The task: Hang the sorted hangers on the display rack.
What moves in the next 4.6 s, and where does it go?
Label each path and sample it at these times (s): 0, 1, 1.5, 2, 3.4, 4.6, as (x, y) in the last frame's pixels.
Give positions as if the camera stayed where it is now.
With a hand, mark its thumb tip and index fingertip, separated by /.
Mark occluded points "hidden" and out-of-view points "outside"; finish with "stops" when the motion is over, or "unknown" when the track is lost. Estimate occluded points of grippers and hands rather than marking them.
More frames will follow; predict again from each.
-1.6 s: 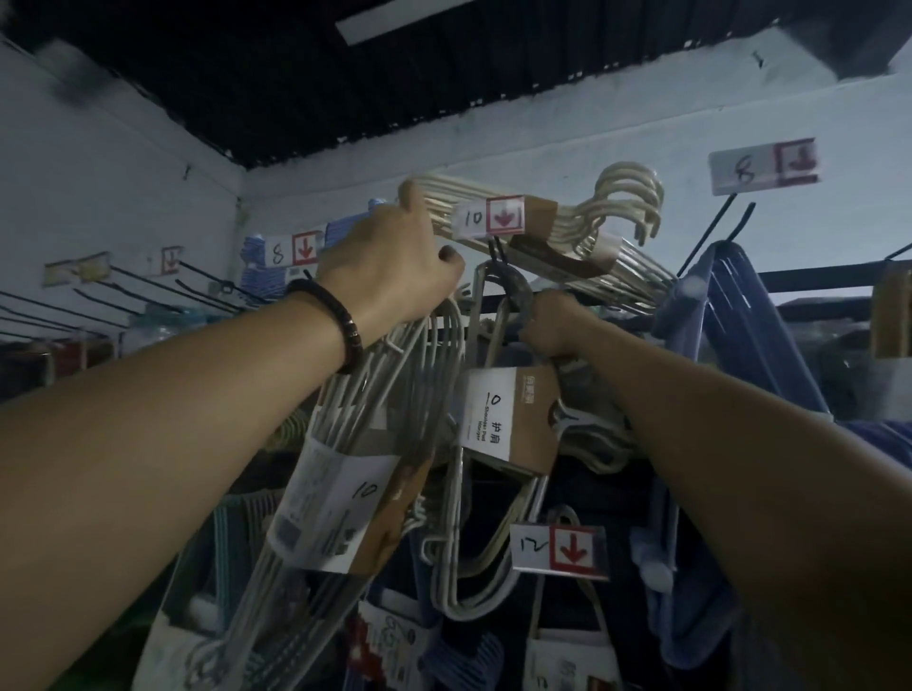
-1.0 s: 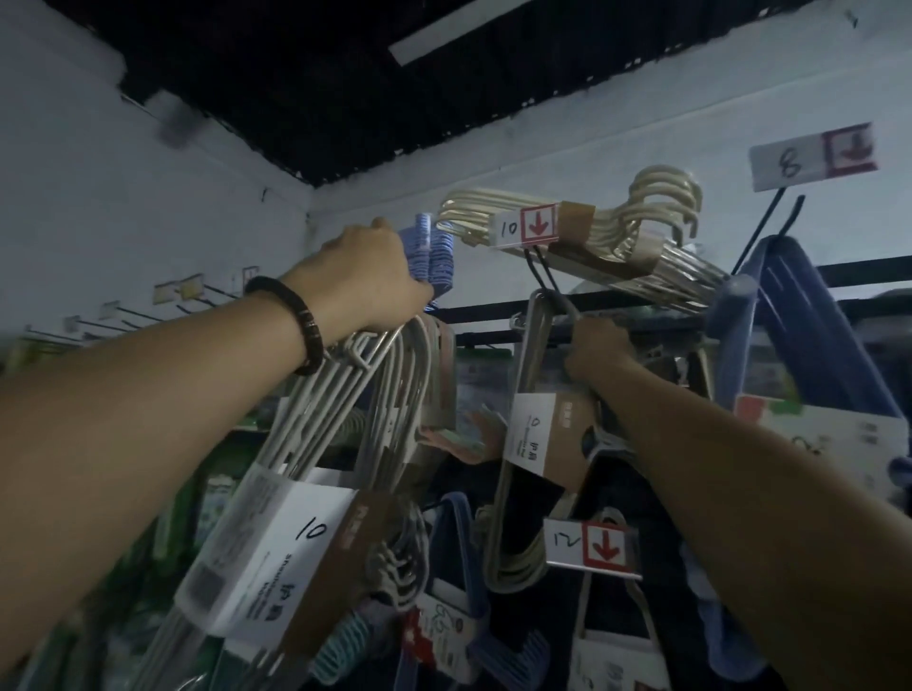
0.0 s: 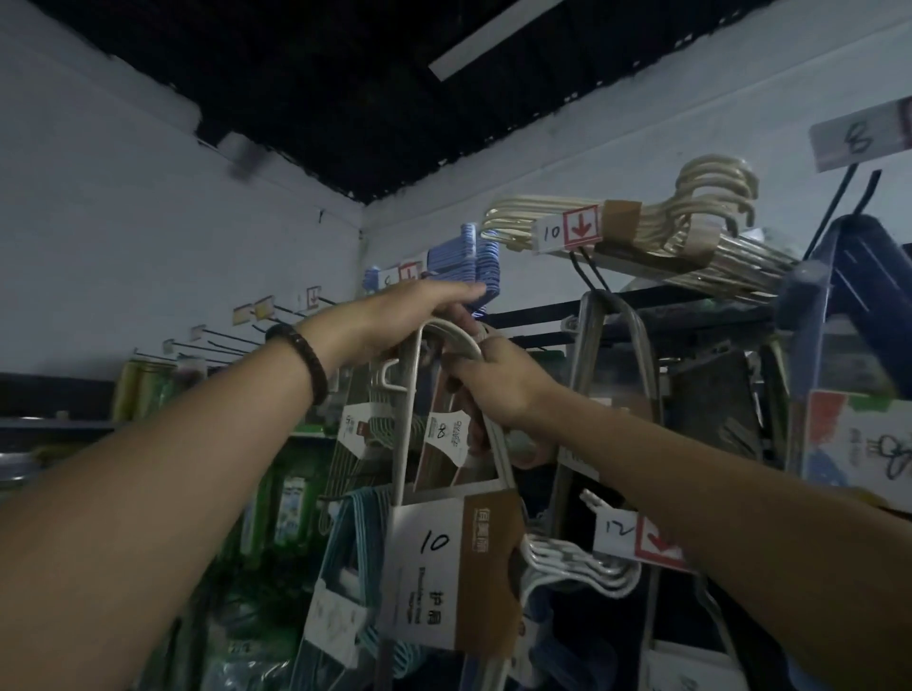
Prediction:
white hanger pack with brown label: (449, 563) (458, 478) (563, 473) (592, 444) (599, 434) (599, 434)
price tag marked 10: (567, 229) (567, 229) (567, 229) (558, 202) hidden hidden
left hand: (490, 290)/(478, 342) (471, 227)/(478, 259) (487, 265)/(482, 291) (484, 280)/(538, 199) (468, 570)/(455, 585) unknown
right hand: (449, 358)/(450, 385) (482, 291)/(486, 296) (555, 293)/(560, 297) (595, 279)/(604, 286) (477, 454)/(483, 493) unknown

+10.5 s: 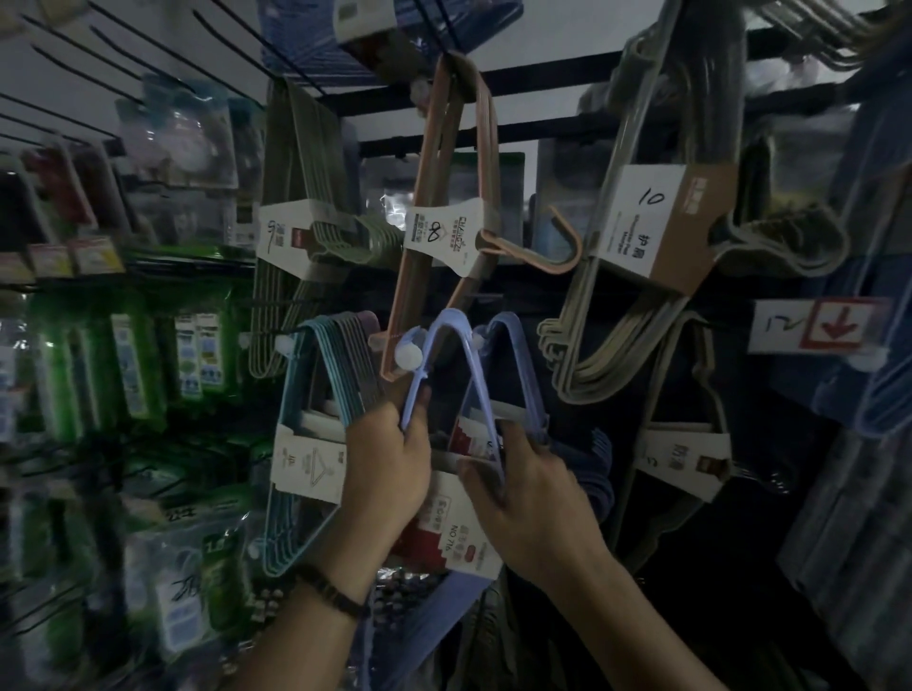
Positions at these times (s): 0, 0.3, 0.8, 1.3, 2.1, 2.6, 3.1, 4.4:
blue hanger pack with red label: (449, 520) (465, 523) (499, 493) (486, 482) hidden hidden hidden hidden
left hand: (417, 394)/(429, 368) (437, 391)/(446, 379) (479, 424)/(443, 375) (449, 535)/(448, 539) unknown
right hand: (465, 459)/(489, 436) (497, 436)/(505, 427) (536, 414)/(545, 417) (533, 443)/(553, 443) unknown

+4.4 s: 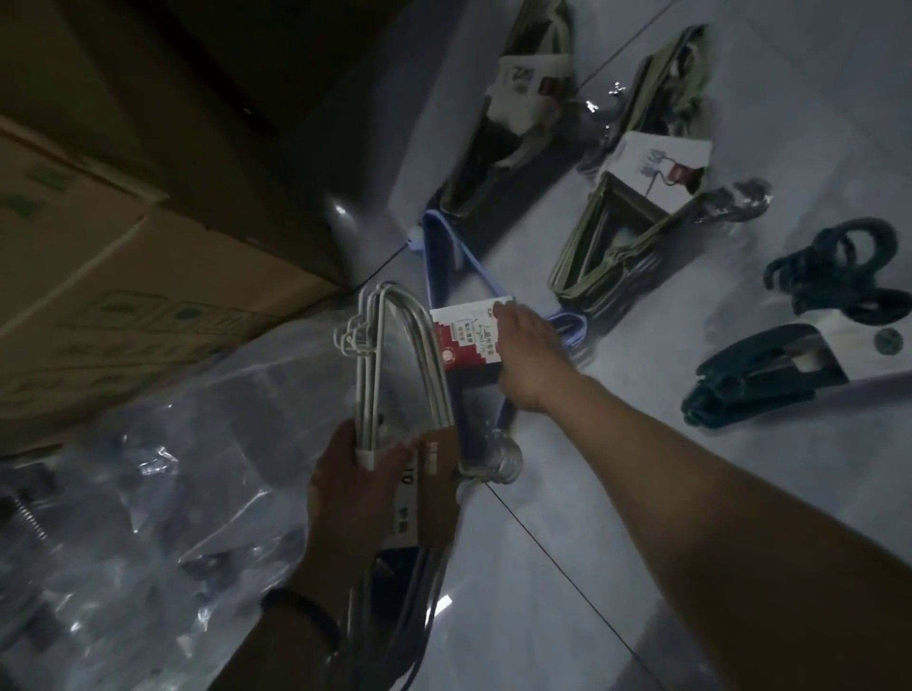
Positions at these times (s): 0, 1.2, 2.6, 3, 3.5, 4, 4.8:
white hanger pack with brown label: (413, 484) (454, 616) hidden hidden hidden hidden hidden
blue hanger pack with red label: (475, 333) (798, 447) hidden hidden hidden hidden hidden
left hand: (405, 434)/(385, 429) (420, 483)/(425, 447) unknown
right hand: (502, 377)/(503, 302) (722, 369)/(754, 359) unknown

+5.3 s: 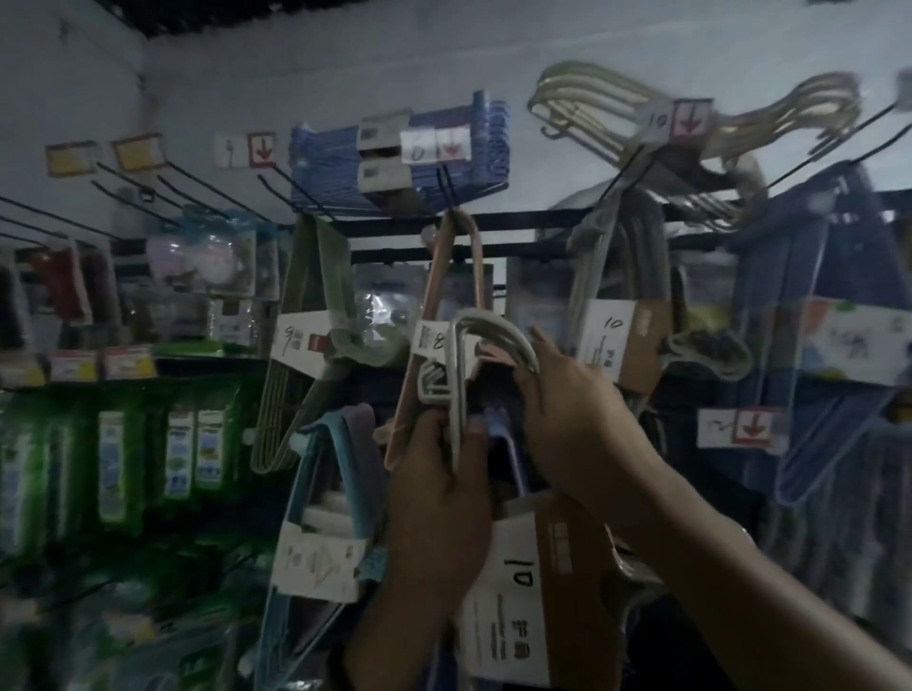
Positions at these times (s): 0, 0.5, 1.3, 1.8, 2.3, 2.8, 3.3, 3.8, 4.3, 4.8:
white hanger pack with brown label: (527, 584) (714, 481) (683, 346) (663, 326) (631, 331) (627, 350) (645, 332) hidden hidden hidden
price tag marked 10: (673, 120) (673, 120) (691, 80) (685, 82) (686, 83) (682, 91) (682, 91) hidden hidden hidden
left hand: (471, 420)/(483, 430) (609, 264)/(617, 338) (571, 191)/(652, 86) (605, 151)/(651, 83) (619, 200)/(653, 82) (630, 225)/(641, 106) (581, 353)/(568, 342) outside unknown
right hand: (521, 358)/(510, 360) (711, 292)/(714, 314) (704, 200)/(708, 196) (683, 188)/(685, 181) (668, 211)/(663, 211) (661, 246)/(686, 231) (624, 354)/(632, 352) outside unknown

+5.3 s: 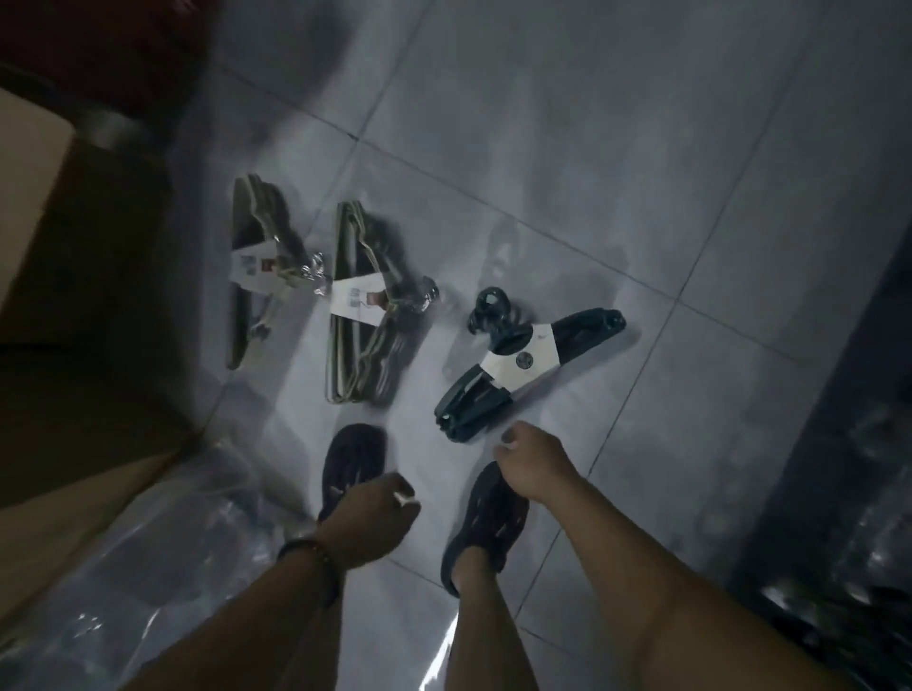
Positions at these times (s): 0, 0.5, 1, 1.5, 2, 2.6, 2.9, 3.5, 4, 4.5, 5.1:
dark green hanger pack: (523, 359) (523, 360) (520, 366) (508, 393) (526, 415) hidden hidden hidden hidden hidden hidden
left hand: (416, 500)/(407, 490) (478, 379)/(457, 353) (476, 398)/(479, 386) (446, 385)/(456, 375) (438, 341)/(463, 343) unknown
right hand: (499, 445)/(504, 437) (485, 410)/(489, 405) (532, 358)/(545, 330) (511, 391)/(525, 369) (532, 405)/(535, 380) unknown

